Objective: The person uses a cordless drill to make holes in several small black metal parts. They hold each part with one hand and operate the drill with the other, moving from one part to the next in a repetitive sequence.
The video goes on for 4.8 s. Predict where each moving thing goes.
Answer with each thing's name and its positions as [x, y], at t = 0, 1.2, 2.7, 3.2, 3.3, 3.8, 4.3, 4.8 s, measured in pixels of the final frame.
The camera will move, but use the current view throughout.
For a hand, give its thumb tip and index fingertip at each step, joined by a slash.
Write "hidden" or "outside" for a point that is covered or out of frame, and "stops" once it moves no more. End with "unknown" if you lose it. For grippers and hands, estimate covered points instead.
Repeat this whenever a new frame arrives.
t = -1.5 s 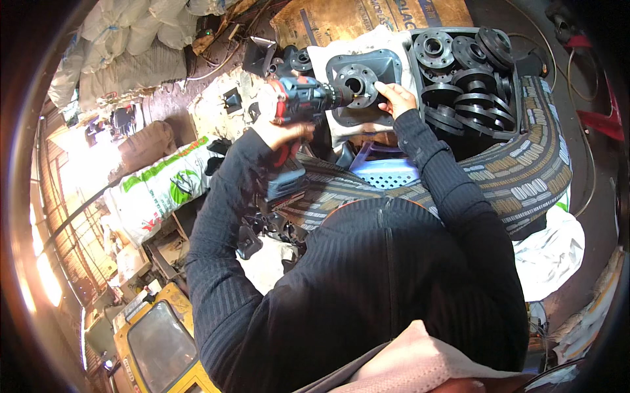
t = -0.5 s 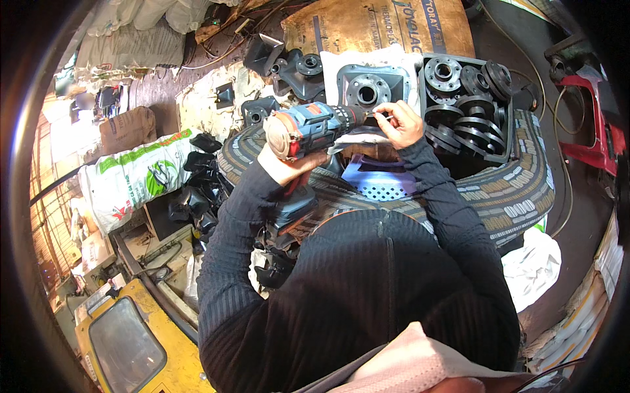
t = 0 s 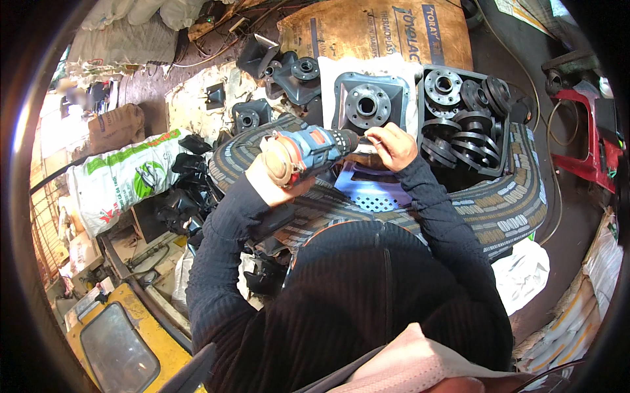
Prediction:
blue and red cordless drill: [307, 152] [332, 74] [332, 160] [320, 164] [320, 164] [328, 175] [324, 170] [314, 151]
left hand: [309, 180]/[312, 157] [315, 103]/[340, 67] [340, 194]/[344, 163] [334, 189]/[332, 167] [334, 190]/[331, 168] [332, 200]/[334, 160] [329, 191]/[338, 158] [326, 178]/[329, 150]
right hand: [374, 139]/[371, 133] [385, 120]/[384, 124] [395, 127]/[388, 108] [384, 129]/[373, 121] [385, 128]/[379, 124] [382, 130]/[368, 128] [382, 129]/[371, 124] [378, 131]/[365, 131]

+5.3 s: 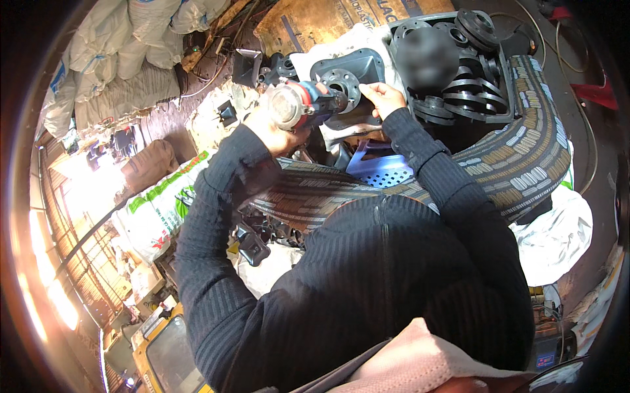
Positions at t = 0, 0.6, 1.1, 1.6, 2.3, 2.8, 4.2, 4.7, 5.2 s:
blue and red cordless drill: [300, 104] [312, 121] [311, 118] [309, 116] [298, 172] [295, 176] [292, 182] [276, 133] [284, 122]
black square horn with round flange attached: [348, 83] [346, 81] [345, 80] [347, 80] [341, 96] [341, 96] [341, 96] [345, 88] [342, 87]
left hand: [305, 125]/[313, 103] [308, 145]/[308, 117] [307, 146]/[305, 130] [315, 143]/[311, 128] [315, 196]/[313, 184] [312, 202]/[309, 179] [304, 204]/[303, 181] [287, 153]/[283, 127] [286, 145]/[284, 129]
right hand: [359, 88]/[362, 91] [357, 89]/[361, 97] [356, 86]/[366, 100] [356, 82]/[362, 92] [358, 114]/[353, 89] [358, 126]/[340, 91] [358, 140]/[327, 108] [357, 93]/[366, 77] [354, 97]/[362, 89]

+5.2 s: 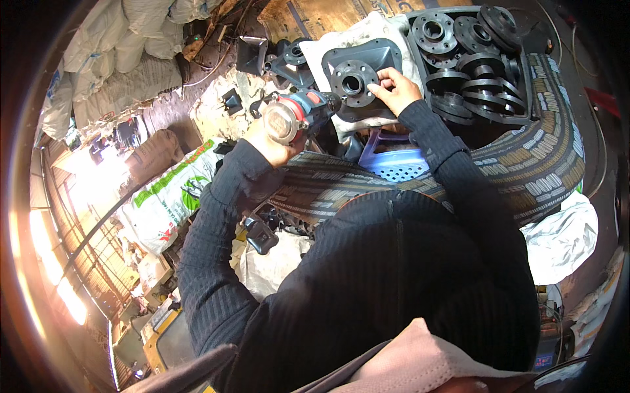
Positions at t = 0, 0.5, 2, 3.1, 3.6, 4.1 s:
blue and red cordless drill: [297, 114] [304, 114] [344, 209] stops
black square plastic horn: hidden hidden [251, 116] [204, 181] [362, 85] [350, 100]
round black flange with holes: hidden hidden [466, 96] [454, 107] [445, 104] [445, 101]
left hand: [299, 139]/[297, 122] [308, 142]/[304, 124] [244, 120]/[250, 116] [211, 192]/[211, 181] [362, 83]/[353, 78] [437, 103]/[439, 81]
right hand: [370, 88]/[378, 80] [371, 88]/[379, 79] [480, 103]/[482, 82] [464, 102]/[463, 93] stops

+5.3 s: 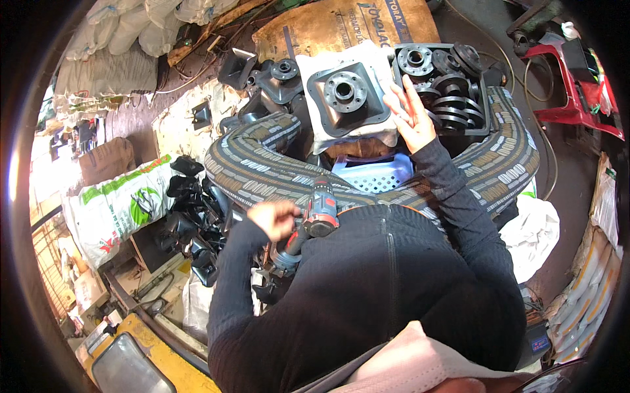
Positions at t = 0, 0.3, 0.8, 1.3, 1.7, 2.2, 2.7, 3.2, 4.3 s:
blue and red cordless drill: [320, 210] [320, 211] [288, 173] [300, 166] [302, 175] [275, 103] [274, 91] [285, 81] [292, 73]
round black flange with holes: [345, 91] [345, 91] [345, 91] [345, 91] [345, 91] [341, 96] [332, 98] [329, 94] [332, 99]
left hand: [299, 218]/[303, 203] [315, 240]/[302, 203] [306, 204]/[300, 179] [304, 196]/[305, 166] [313, 192]/[314, 164] [286, 130]/[275, 103] [284, 123]/[278, 84] [289, 111]/[283, 81] [291, 105]/[289, 74]
right hand: [396, 120]/[406, 81] [372, 121]/[384, 78] [367, 122]/[378, 82] [370, 128]/[366, 98] [358, 138]/[341, 107] [354, 90]/[354, 85] [347, 86]/[343, 81] [345, 82]/[342, 80] [345, 89]/[352, 89]

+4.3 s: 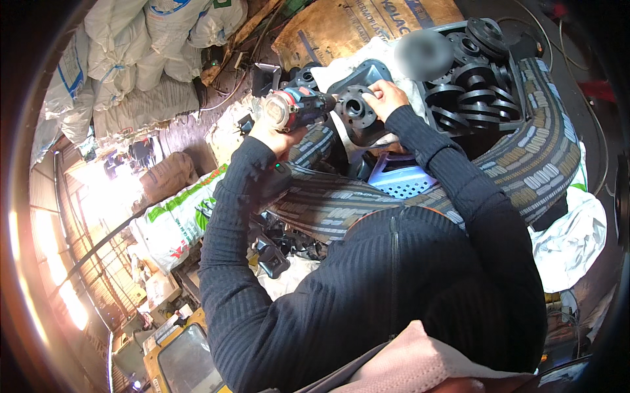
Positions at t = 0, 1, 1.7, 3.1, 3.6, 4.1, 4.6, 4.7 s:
blue and red cordless drill: [295, 108] [325, 207] [350, 207] stops
left hand: [305, 135]/[298, 104] [329, 225]/[320, 193] [379, 120]/[366, 78] [326, 128]/[312, 112] [322, 127]/[310, 109] [323, 146]/[311, 130] [327, 145]/[317, 128] [327, 145]/[318, 128]
right hand: [364, 95]/[371, 93] [366, 92]/[369, 81] [391, 109]/[387, 98] [515, 163]/[517, 154] [520, 165]/[522, 159] [542, 144]/[541, 144] [538, 138]/[536, 139] [538, 138]/[536, 139]

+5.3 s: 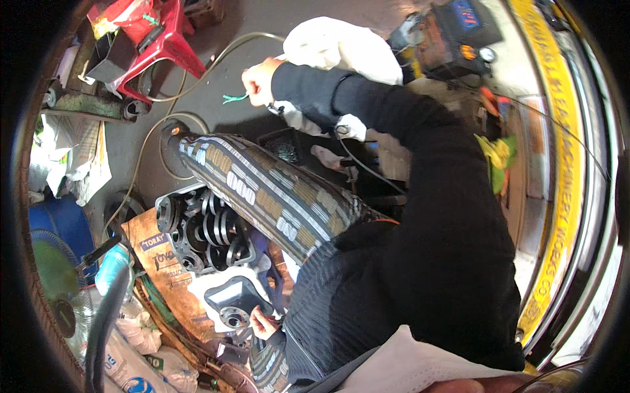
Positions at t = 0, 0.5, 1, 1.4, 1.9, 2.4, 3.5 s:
left hand: [253, 311]/[255, 307] [256, 308]/[254, 303] [260, 315]/[257, 310] [300, 352]/[292, 350] [309, 346]/[300, 346] [308, 343]/[301, 344] [304, 341]/[299, 341]
right hand: [258, 98]/[258, 89] [482, 103]/[480, 102] [369, 72]/[364, 66] [273, 143]/[275, 139] [273, 158]/[268, 148] [279, 156]/[275, 144] [276, 143]/[278, 144]

